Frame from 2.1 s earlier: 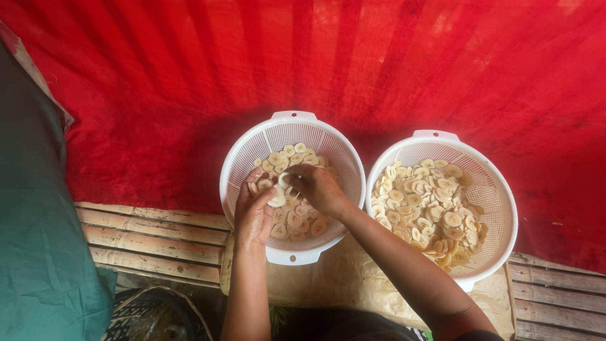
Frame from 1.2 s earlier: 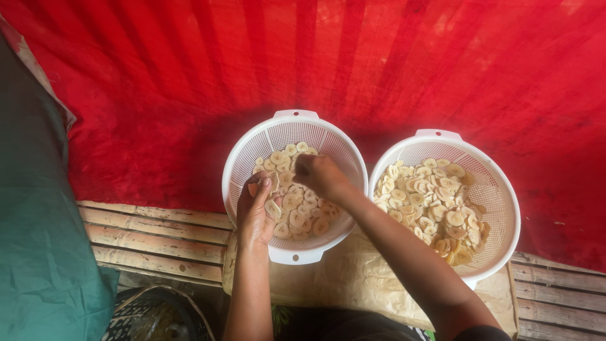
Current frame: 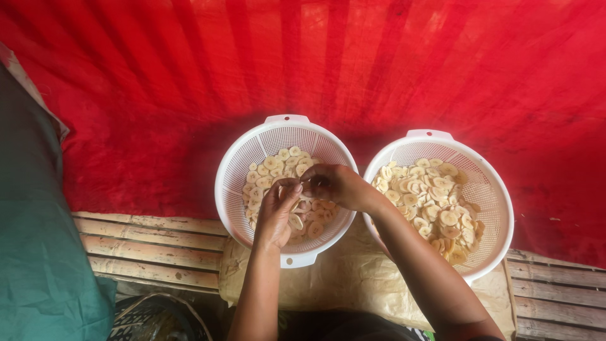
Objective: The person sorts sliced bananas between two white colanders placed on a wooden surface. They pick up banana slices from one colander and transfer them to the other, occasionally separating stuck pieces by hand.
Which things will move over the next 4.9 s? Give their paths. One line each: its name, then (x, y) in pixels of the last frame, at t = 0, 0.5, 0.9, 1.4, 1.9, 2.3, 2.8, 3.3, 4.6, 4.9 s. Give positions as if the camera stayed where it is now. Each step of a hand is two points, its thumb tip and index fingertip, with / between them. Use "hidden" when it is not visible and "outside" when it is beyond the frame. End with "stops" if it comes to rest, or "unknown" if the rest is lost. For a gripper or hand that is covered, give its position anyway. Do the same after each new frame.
handful of banana slices: (296, 210) (278, 189) (277, 195) (275, 195) (284, 194) (287, 192) (285, 186) (288, 188) (275, 158) (286, 172)
left hand: (298, 188)/(297, 185) (280, 186)/(276, 171) (279, 187)/(272, 172) (275, 184)/(271, 169) (284, 187)/(283, 179) (286, 186)/(289, 182) (288, 189)/(282, 174) (286, 183)/(283, 179) (277, 159)/(280, 147) (292, 172)/(299, 164)
right hand: (310, 192)/(303, 179) (323, 193)/(319, 194) (303, 235)/(303, 219) (304, 224)/(306, 225) (304, 187)/(298, 181) (303, 180)/(297, 175) (305, 180)/(303, 176) (314, 196)/(316, 199) (313, 182)/(310, 178) (309, 174)/(309, 165)

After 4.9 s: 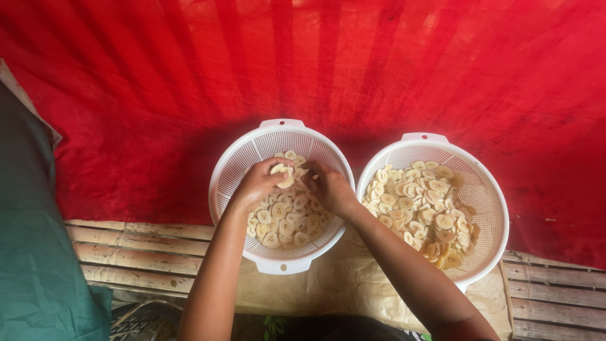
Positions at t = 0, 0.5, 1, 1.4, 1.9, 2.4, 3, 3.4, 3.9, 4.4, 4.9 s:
handful of banana slices: (282, 175) (278, 173) (286, 173) (293, 174) (298, 170) (269, 159) (283, 163) (285, 163) (262, 166) (267, 166) (272, 166)
left hand: (288, 175)/(294, 167) (285, 175)/(283, 173) (252, 168)/(252, 171) (300, 181)/(306, 185) (296, 164)/(303, 168) (268, 151)/(269, 140) (291, 164)/(291, 157) (292, 163)/(294, 158) (263, 165)/(264, 157) (260, 158)/(266, 161) (270, 155)/(274, 153)
right hand: (304, 178)/(305, 168) (306, 179)/(306, 175) (303, 183)/(302, 179) (302, 176)/(300, 169) (310, 170)/(312, 165) (307, 181)/(312, 180) (298, 170)/(300, 172) (307, 160)/(307, 163) (297, 167)/(299, 167) (297, 152)/(299, 156) (353, 132)/(354, 128)

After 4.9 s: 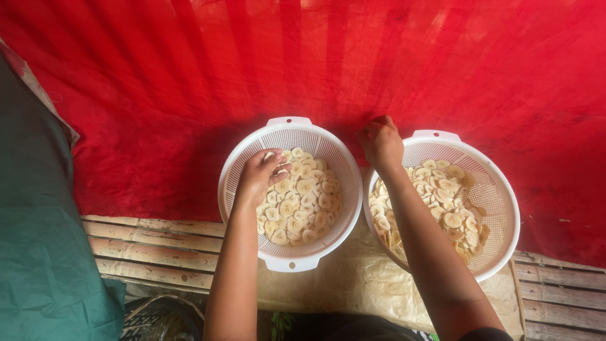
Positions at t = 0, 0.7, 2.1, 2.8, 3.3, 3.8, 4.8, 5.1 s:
handful of banana slices: (280, 167) (282, 162) (267, 206) hidden hidden hidden hidden hidden
left hand: (279, 155)/(283, 154) (282, 165)/(287, 165) (269, 201)/(269, 203) (300, 190)/(295, 185) (368, 191)/(365, 186) (358, 203)/(359, 200) (362, 213)/(358, 200) (351, 229)/(350, 205)
right hand: (361, 133)/(362, 129) (305, 162)/(308, 161) (308, 165)/(309, 163) (309, 162)/(308, 159) (411, 208)/(418, 179) (408, 206)/(414, 179) (422, 192)/(423, 180) (416, 197)/(419, 183)

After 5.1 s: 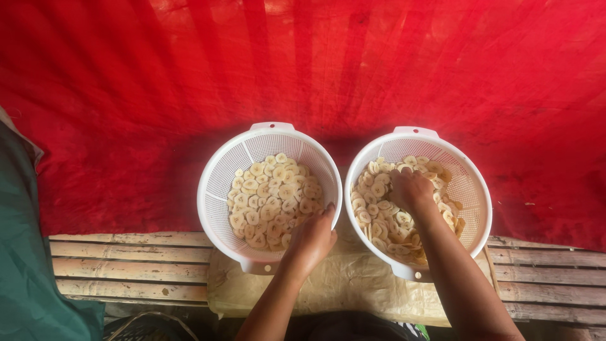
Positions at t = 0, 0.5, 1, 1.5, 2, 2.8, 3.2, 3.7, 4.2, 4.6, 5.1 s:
handful of banana slices: hidden hidden (401, 177) (376, 186) (385, 188) (379, 188) (310, 187) (255, 193) (261, 195) (262, 195) (264, 199)
left hand: (331, 231)/(329, 206) (328, 243)/(329, 217) (341, 196)/(346, 186) (356, 163)/(378, 160) (375, 180)/(383, 164) (377, 177)/(385, 171) (303, 177)/(307, 169) (242, 185)/(243, 175) (248, 186)/(251, 178) (249, 187)/(252, 178) (256, 187)/(256, 180)
right hand: (393, 193)/(395, 179) (383, 187)/(382, 180) (398, 174)/(391, 161) (378, 185)/(377, 163) (410, 178)/(402, 171) (392, 179)/(390, 174) (332, 173)/(326, 168) (296, 163)/(292, 159) (301, 162)/(292, 160) (304, 174)/(306, 176) (272, 171)/(271, 168)

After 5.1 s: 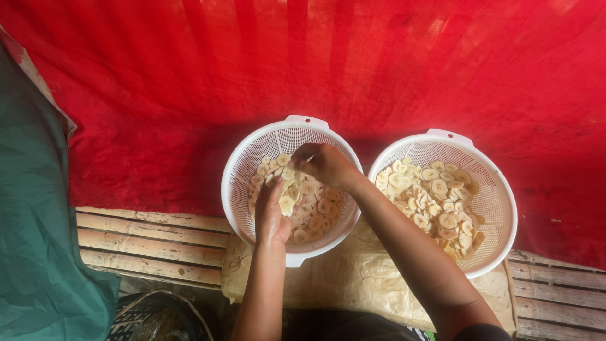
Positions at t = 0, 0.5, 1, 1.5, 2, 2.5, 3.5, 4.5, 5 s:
handful of banana slices: (288, 191) (287, 192) (277, 188) (279, 191) (287, 192) (284, 190) (288, 191) (294, 202) (293, 198)
left hand: (281, 179)/(281, 172) (282, 179)/(280, 170) (265, 177)/(266, 170) (269, 177)/(272, 170) (278, 177)/(282, 172) (275, 175)/(278, 174) (271, 176)/(283, 171) (274, 178)/(290, 173) (277, 177)/(293, 172)
right hand: (298, 163)/(297, 161) (292, 172)/(298, 170) (305, 188)/(305, 187) (287, 166)/(287, 161) (291, 163)/(290, 158) (304, 191)/(302, 190) (326, 195)/(325, 196) (287, 194)/(286, 182) (296, 169)/(291, 166)

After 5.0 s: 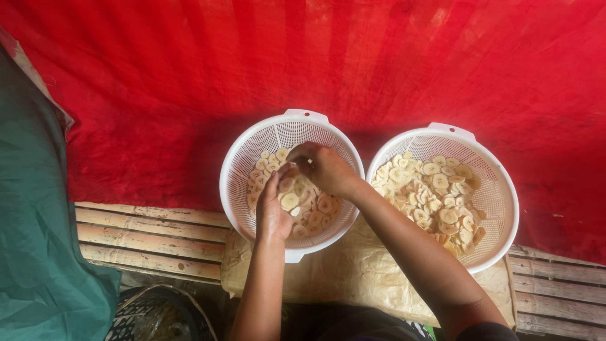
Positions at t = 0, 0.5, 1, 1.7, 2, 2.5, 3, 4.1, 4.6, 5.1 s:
handful of banana slices: (293, 193) (264, 184) (250, 186) (253, 189) (253, 189) (256, 187) (274, 195) (261, 188) (268, 198) (274, 199)
left hand: (276, 172)/(292, 168) (252, 177)/(252, 165) (238, 177)/(241, 166) (241, 179)/(244, 169) (242, 179)/(244, 168) (243, 179)/(244, 168) (270, 180)/(273, 171) (251, 181)/(251, 168) (256, 176)/(263, 166) (259, 175)/(271, 171)
right hand: (295, 164)/(290, 161) (302, 205)/(297, 202) (300, 204)/(299, 201) (306, 175)/(302, 171) (297, 200)/(300, 197) (302, 192)/(305, 196) (280, 173)/(282, 167) (292, 157)/(288, 157) (269, 194)/(259, 170) (269, 187)/(270, 176)

